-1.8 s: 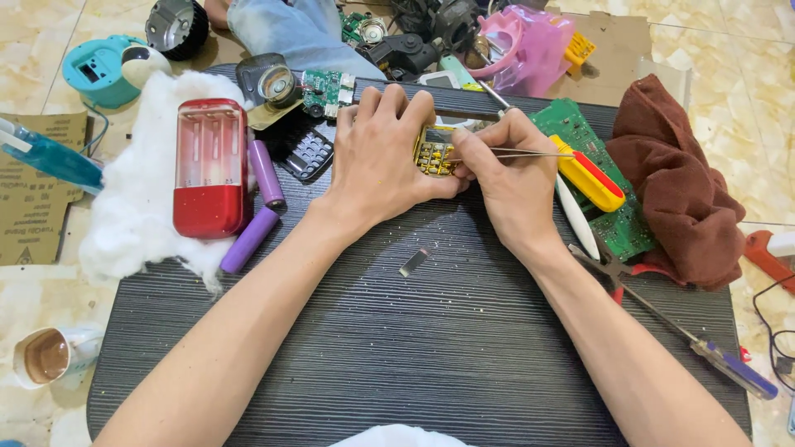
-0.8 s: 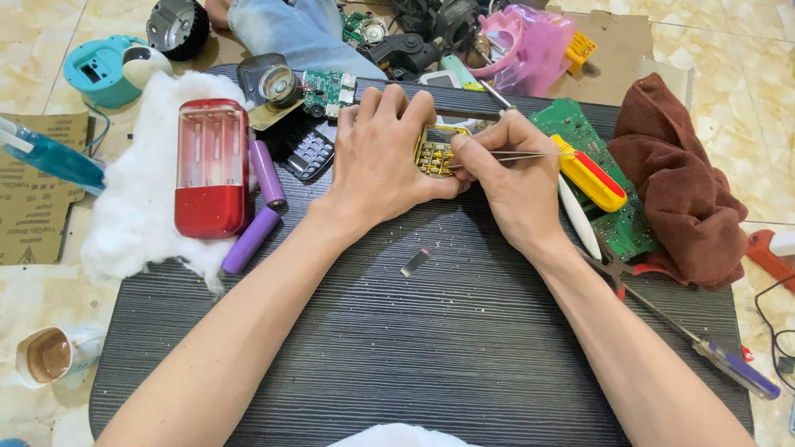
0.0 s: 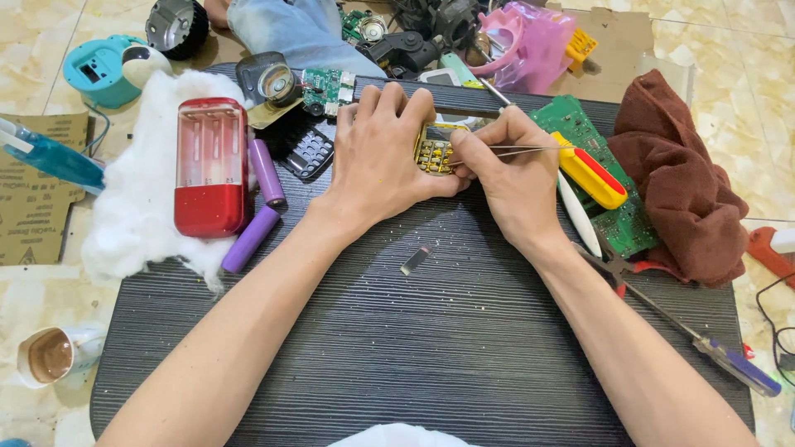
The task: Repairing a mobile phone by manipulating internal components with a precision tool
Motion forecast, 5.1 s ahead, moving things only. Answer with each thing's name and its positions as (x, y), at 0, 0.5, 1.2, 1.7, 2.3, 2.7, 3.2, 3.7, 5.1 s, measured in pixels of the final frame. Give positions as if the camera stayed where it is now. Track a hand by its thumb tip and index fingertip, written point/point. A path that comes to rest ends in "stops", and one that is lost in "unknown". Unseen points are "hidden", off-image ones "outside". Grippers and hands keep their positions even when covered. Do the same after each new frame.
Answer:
left hand: (458, 177)/(423, 121) (456, 178)/(422, 119) (456, 179)/(424, 120) (457, 180)/(425, 122) (456, 177)/(425, 120) (468, 173)/(422, 121) (453, 168)/(410, 130) stops
right hand: (460, 138)/(476, 154) (462, 134)/(480, 152) (464, 131)/(483, 150) (464, 132)/(483, 151) (464, 132)/(482, 151) (472, 130)/(483, 138) (469, 145)/(485, 145) stops

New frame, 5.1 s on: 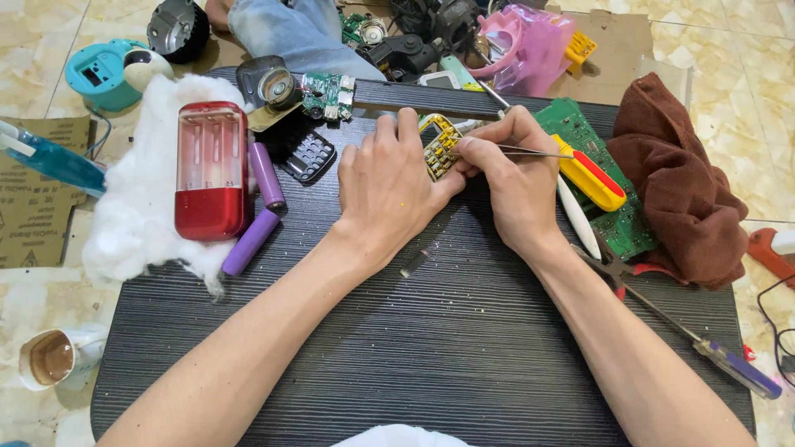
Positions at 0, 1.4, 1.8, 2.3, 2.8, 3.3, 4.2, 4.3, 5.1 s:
left hand: (460, 166)/(406, 131) (455, 166)/(405, 129) (448, 175)/(427, 118) stops

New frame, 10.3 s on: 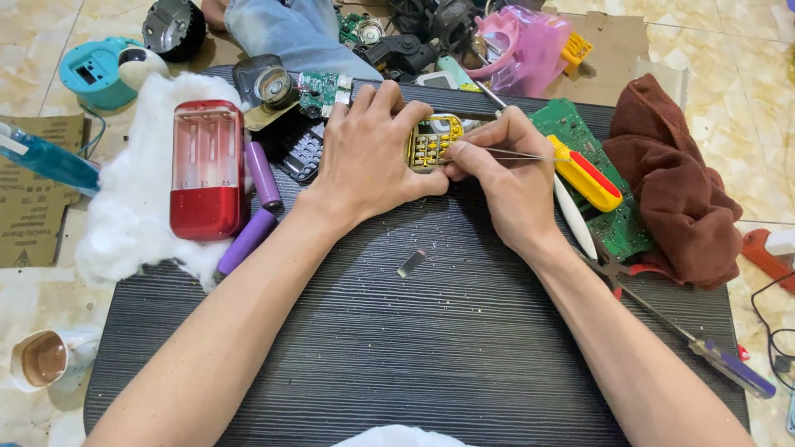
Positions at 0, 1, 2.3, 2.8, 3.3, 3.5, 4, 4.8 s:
left hand: (445, 172)/(424, 114) (454, 166)/(402, 127) (458, 163)/(401, 130) (454, 163)/(402, 132) (451, 169)/(416, 117) (449, 168)/(415, 120) (451, 169)/(411, 121) (452, 173)/(409, 120)

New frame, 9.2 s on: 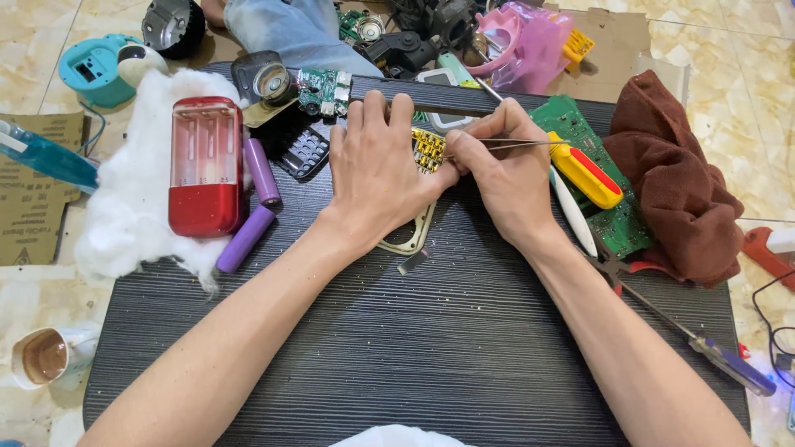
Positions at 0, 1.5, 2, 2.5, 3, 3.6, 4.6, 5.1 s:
phone housing with yellow keypad: (425, 155) (427, 140) (430, 139) (423, 149) (426, 157) stops
left hand: (454, 158)/(403, 117) (431, 165)/(425, 101) (429, 167)/(428, 99) (444, 167)/(424, 118) (449, 178)/(416, 123) (455, 177)/(420, 130) stops
right hand: (453, 139)/(472, 147) (458, 150)/(472, 151) (465, 141)/(479, 138) (461, 144)/(469, 136) (461, 138)/(473, 131) (461, 143)/(479, 143) stops

